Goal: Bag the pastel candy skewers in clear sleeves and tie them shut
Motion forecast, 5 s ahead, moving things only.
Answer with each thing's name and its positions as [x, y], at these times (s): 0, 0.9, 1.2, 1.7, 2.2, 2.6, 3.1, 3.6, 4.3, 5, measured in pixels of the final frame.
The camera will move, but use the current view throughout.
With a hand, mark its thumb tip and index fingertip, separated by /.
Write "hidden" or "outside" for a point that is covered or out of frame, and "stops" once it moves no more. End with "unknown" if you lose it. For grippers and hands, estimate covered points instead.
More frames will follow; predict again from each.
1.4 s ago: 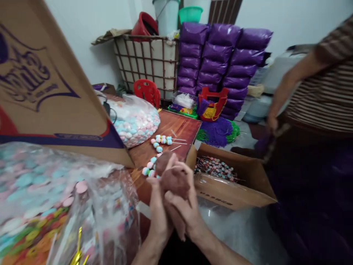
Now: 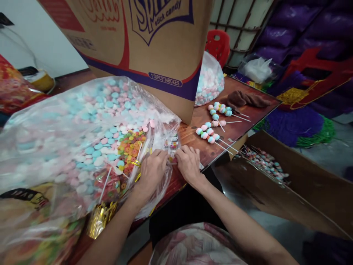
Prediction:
clear printed candy sleeve: [172, 151] [172, 151] [174, 152] [176, 154] [182, 150] [197, 153] [195, 153] [195, 153] [185, 147] [186, 143]
pastel candy skewer with green gummy: [206, 136] [206, 136] [206, 136] [206, 136] [206, 136] [206, 136] [206, 136] [206, 136] [205, 135] [215, 149]
left hand: [167, 156]/[168, 158] [171, 153]/[170, 149] [169, 153]/[170, 149] [171, 153]/[170, 149] [183, 146]/[184, 148] [199, 149]/[196, 146] [197, 150]/[194, 149] [192, 148]/[191, 150] [172, 142]/[176, 145] [175, 141]/[178, 144]
right hand: [178, 153]/[176, 156] [179, 155]/[179, 153] [183, 152]/[180, 153] [185, 150]/[183, 153] [192, 150]/[189, 152] [202, 156]/[203, 155] [203, 149]/[206, 161] [202, 152]/[204, 160] [218, 142]/[214, 144] [237, 157]/[231, 158]

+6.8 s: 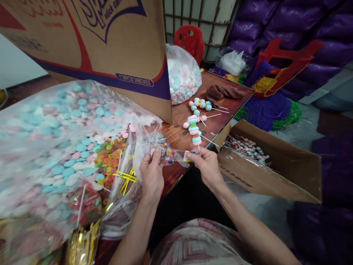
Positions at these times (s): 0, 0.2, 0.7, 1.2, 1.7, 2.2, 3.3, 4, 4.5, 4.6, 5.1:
clear printed candy sleeve: [174, 155] [173, 155] [177, 154] [176, 153] [175, 150] [171, 148] [170, 152] [169, 155] [171, 153] [169, 153] [162, 145]
pastel candy skewer with green gummy: [195, 130] [193, 131] [198, 128] [197, 127] [194, 126] [194, 125] [181, 139] [184, 139] [188, 133] [191, 132] [197, 148]
left hand: [161, 147]/[159, 151] [153, 147]/[158, 154] [160, 149]/[157, 151] [158, 146]/[157, 152] [166, 151]/[166, 154] [159, 147]/[161, 150] [161, 149]/[163, 153] [162, 150]/[161, 150] [160, 150]/[161, 151] [158, 149]/[158, 150] [148, 144]/[151, 147]
right hand: [186, 152]/[192, 158] [188, 148]/[193, 159] [188, 150]/[192, 155] [192, 147]/[196, 157] [189, 144]/[197, 158] [199, 140]/[194, 152] [183, 153]/[183, 165] [180, 157]/[177, 163] [180, 152]/[184, 161] [183, 151]/[190, 162] [202, 163]/[203, 172]

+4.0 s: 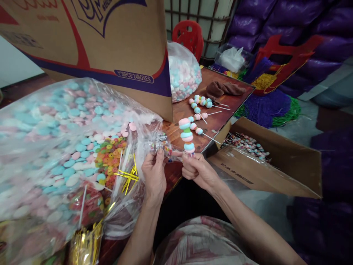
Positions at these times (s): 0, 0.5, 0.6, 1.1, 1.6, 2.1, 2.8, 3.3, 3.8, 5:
clear printed candy sleeve: [172, 153] [173, 151] [172, 151] [164, 143] [164, 144] [159, 151] [162, 149] [165, 150] [167, 150] [168, 152]
pastel candy skewer with green gummy: [187, 136] [191, 130] [193, 129] [199, 145] [193, 155] [190, 159] [191, 159] [189, 157] [187, 156] [177, 162]
left hand: [164, 148]/[163, 148] [162, 148]/[162, 150] [159, 148]/[160, 149] [149, 142]/[152, 145] [149, 141]/[150, 144] [150, 142]/[151, 150] [152, 143]/[153, 151] [152, 144]/[154, 150] [155, 144]/[156, 150] [159, 141]/[171, 147]
right hand: [183, 155]/[179, 161] [183, 150]/[186, 159] [186, 148]/[192, 159] [205, 160]/[206, 169] [208, 166]/[211, 177] [205, 168]/[204, 174] [208, 167]/[204, 169] [203, 168]/[202, 175] [200, 166]/[201, 174] [187, 173]/[187, 183]

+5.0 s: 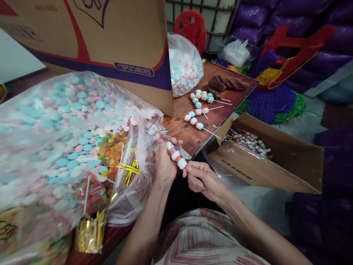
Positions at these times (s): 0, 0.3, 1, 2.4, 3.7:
clear printed candy sleeve: [168, 145] [171, 143] [167, 140] [168, 133] [130, 149]
pastel candy skewer with green gummy: [176, 155] [177, 150] [168, 141] [168, 133] [130, 149]
left hand: [159, 135]/[171, 140] [172, 136]/[177, 142] [176, 139]/[179, 144] [174, 148]/[175, 156] [139, 164]/[151, 157]
right hand: [186, 166]/[186, 175] [184, 161]/[184, 169] [182, 160]/[183, 169] [179, 159]/[180, 168] [146, 168]/[153, 180]

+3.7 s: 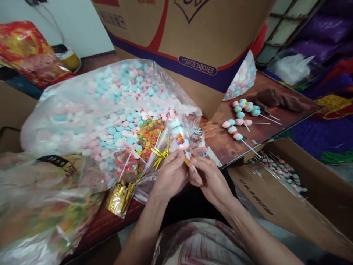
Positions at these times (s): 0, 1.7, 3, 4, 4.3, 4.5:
clear printed candy sleeve: [179, 135] [188, 133] [218, 138] [257, 150] [253, 145] [281, 154]
pastel candy skewer with green gummy: [179, 135] [188, 133] [218, 138] [257, 150] [253, 145] [281, 154]
gold twist tie: [188, 162] [180, 151] [210, 152] [250, 159] [260, 169] [278, 173]
left hand: [187, 152]/[195, 149] [183, 150]/[182, 151] unknown
right hand: [189, 158]/[192, 171] [184, 148]/[185, 154] [213, 152]/[212, 154] [263, 158]/[256, 162] [269, 176]/[257, 175] [282, 182]/[274, 183]

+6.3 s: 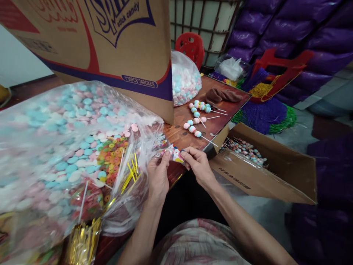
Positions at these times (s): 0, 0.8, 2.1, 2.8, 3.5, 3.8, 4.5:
clear printed candy sleeve: [172, 154] [169, 148] [167, 151] [170, 153] [166, 149] [163, 151] [96, 167]
pastel candy skewer: [192, 130] [192, 129] [184, 155] [175, 158] [167, 149] [163, 150] [101, 165]
left hand: [171, 151]/[168, 155] [160, 145]/[157, 148] [157, 144]/[157, 149] [165, 143]/[170, 147] [177, 152]/[177, 154] [175, 156]/[180, 157] [107, 182]/[109, 190]
right hand: [179, 152]/[182, 159] [202, 137]/[200, 142] [204, 160]/[200, 161] [188, 165]/[182, 168] [182, 173]/[185, 183] [178, 169]/[181, 179] [131, 185]/[131, 195]

